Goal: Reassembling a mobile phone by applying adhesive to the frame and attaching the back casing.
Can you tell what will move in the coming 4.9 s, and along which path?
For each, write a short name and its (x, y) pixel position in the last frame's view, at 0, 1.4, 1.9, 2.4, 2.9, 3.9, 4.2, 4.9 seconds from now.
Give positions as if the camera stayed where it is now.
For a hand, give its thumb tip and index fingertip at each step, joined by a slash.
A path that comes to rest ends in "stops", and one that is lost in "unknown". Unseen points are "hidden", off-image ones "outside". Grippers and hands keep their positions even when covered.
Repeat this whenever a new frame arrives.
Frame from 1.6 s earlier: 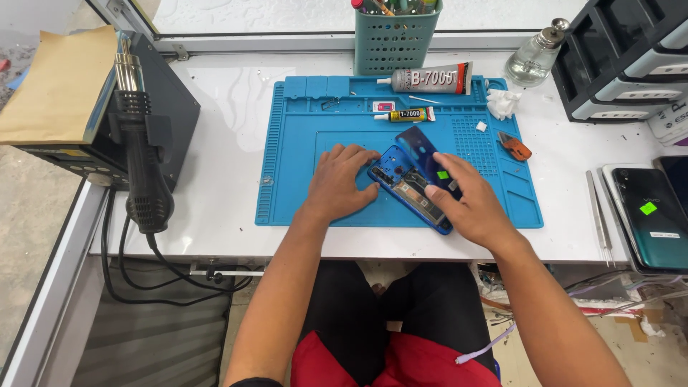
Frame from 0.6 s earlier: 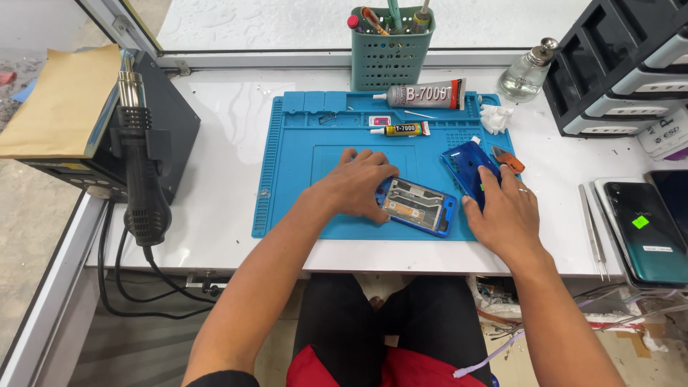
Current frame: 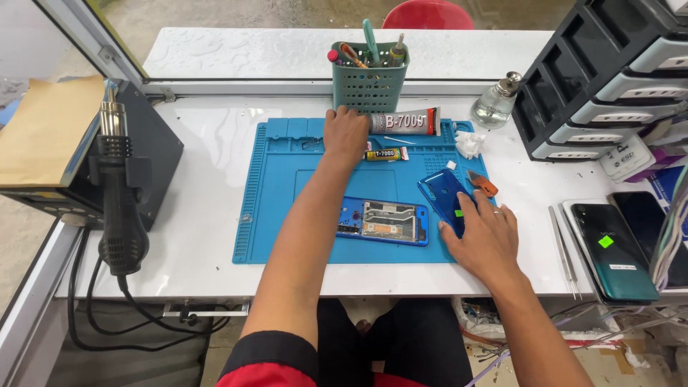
blue phone back cover with green sticker: (447, 199) (462, 232) stops
large B-7000 glue tube: (404, 123) (451, 207) (454, 208) (455, 180) (390, 165) (384, 165) (387, 164) (404, 165)
small white glue cap: hidden (390, 227) (386, 221) (312, 215) hidden hidden hidden hidden
left hand: (357, 132)/(361, 129) (398, 224)/(397, 216) (402, 225)/(395, 207) (307, 204)/(317, 228) (336, 225)/(328, 240) stops
right hand: (443, 225)/(460, 195) (451, 206)/(438, 190) (453, 206)/(441, 188) (451, 174)/(441, 165) (376, 165)/(381, 168) (370, 167)/(374, 168) (373, 167)/(377, 167) (389, 168)/(392, 167)

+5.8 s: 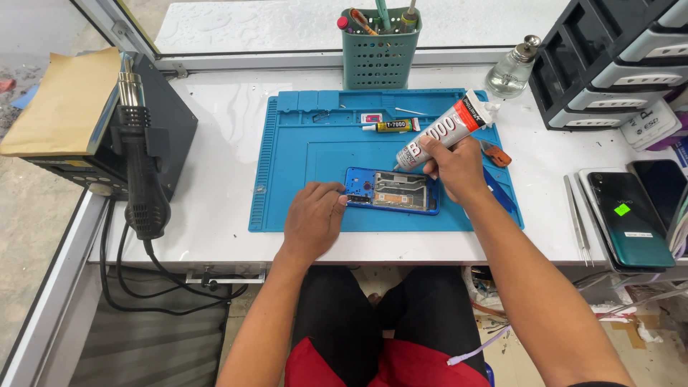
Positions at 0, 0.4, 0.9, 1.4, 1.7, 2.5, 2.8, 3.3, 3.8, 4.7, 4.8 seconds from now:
large B-7000 glue tube: (442, 132) (462, 136) (483, 138) (498, 140) (499, 142) (498, 163) (498, 172) (427, 149) (398, 142) (390, 149) (390, 150)
right hand: (422, 138)/(426, 140) (444, 141)/(446, 141) (464, 142)/(468, 142) (477, 145)/(479, 146) (476, 146)/(480, 148) (478, 165)/(482, 167) (477, 177)/(480, 182) (404, 152)/(412, 154) (377, 146)/(384, 147) (374, 156)/(379, 154) (374, 158)/(379, 157)

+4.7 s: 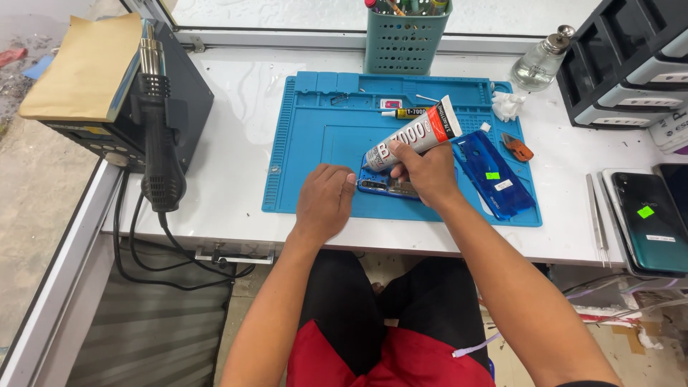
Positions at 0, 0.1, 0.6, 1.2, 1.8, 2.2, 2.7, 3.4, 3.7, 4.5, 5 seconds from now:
large B-7000 glue tube: (412, 137) (411, 137) (409, 144) (409, 146) (409, 148) (414, 151) (424, 155) (453, 161) (463, 164) (485, 173) (504, 177)
right hand: (394, 142)/(399, 142) (395, 145)/(399, 144) (389, 151)/(393, 153) (391, 155)/(392, 156) (391, 156)/(392, 158) (393, 160)/(397, 162) (404, 163)/(408, 164) (431, 168)/(434, 167) (439, 171)/(444, 169) (465, 177)/(470, 175) (483, 178)/(489, 179)

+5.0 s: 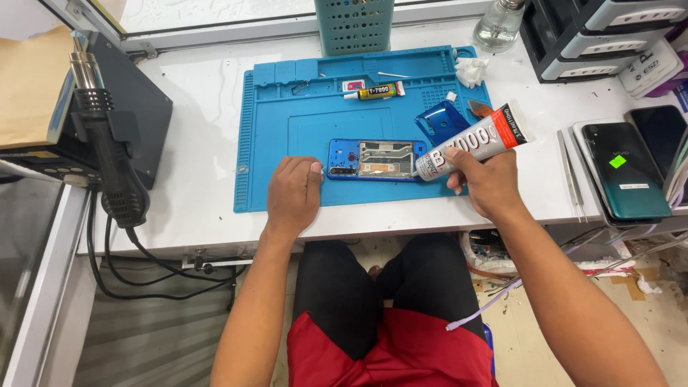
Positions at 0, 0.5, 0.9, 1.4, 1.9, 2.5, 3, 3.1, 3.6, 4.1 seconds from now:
large B-7000 glue tube: (469, 145) (479, 149) (491, 148) (503, 148) (501, 159) (497, 158) (494, 155) (495, 155) (486, 145) (459, 155)
left hand: (316, 159)/(319, 183) (314, 160)/(317, 183) (315, 159)/(317, 182) (323, 160)/(321, 182) (324, 163)/(320, 182) (321, 162)/(318, 183) (324, 165)/(320, 183) (325, 167)/(319, 184) (328, 168)/(321, 182) (390, 173)/(381, 174)
right hand: (448, 149)/(454, 149) (457, 152)/(464, 154) (469, 151)/(475, 155) (490, 144)/(492, 151) (479, 158)/(487, 148) (473, 155)/(484, 145) (474, 150)/(486, 141) (474, 149)/(487, 140) (468, 140)/(480, 132) (463, 144)/(448, 146)

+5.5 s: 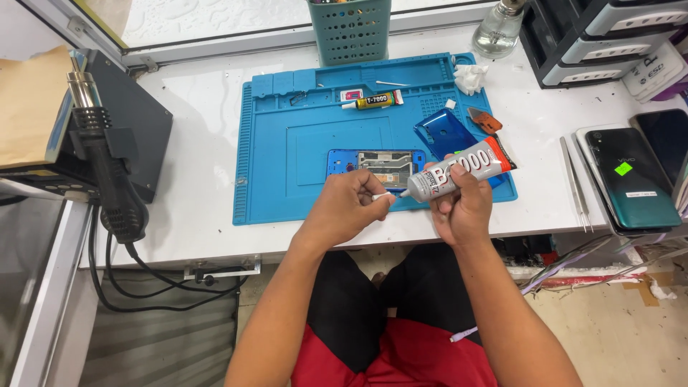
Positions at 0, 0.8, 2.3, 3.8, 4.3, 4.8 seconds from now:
large B-7000 glue tube: (459, 170) (461, 168) (453, 167) (433, 132) (389, 67) (389, 66)
small white glue cap: (381, 197) (387, 198) (391, 182) (368, 146) (353, 105) (341, 72)
left hand: (390, 205)/(384, 203) (396, 201)/(391, 190) (394, 180)/(385, 172) (367, 146)/(380, 154) (347, 70)/(346, 81) (331, 100)/(325, 67)
right hand: (454, 166)/(444, 158) (461, 161)/(445, 158) (451, 165)/(443, 155) (454, 173)/(436, 150) (450, 177)/(431, 161) (458, 177)/(457, 161)

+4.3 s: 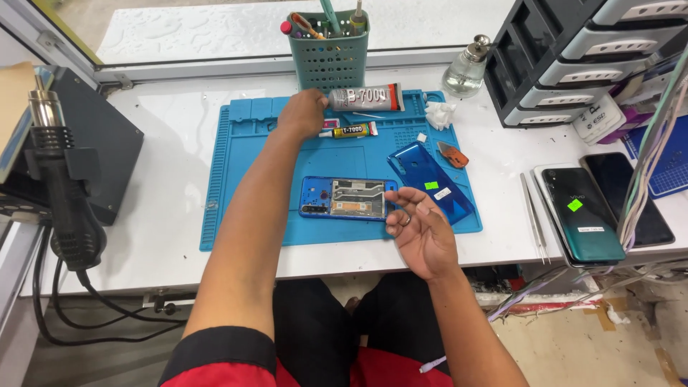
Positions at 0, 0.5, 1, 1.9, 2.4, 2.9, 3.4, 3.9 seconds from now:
blue phone back cover with green sticker: (430, 183) (430, 183) (424, 178) (334, 199) stops
small white glue cap: (329, 135) (319, 101) stops
left hand: (325, 99)/(324, 109) (308, 128)/(302, 97) (282, 197)/(278, 182) (305, 223)/(298, 204) (302, 219)/(300, 203) (303, 218)/(301, 205) (315, 210)/(302, 203) (324, 215)/(323, 185)
right hand: (420, 208)/(403, 192) (428, 209)/(426, 193) (424, 208)/(446, 182) (371, 220)/(365, 191) (367, 221)/(366, 197) (367, 221)/(365, 199) (368, 220)/(362, 201) (364, 214)/(364, 206)

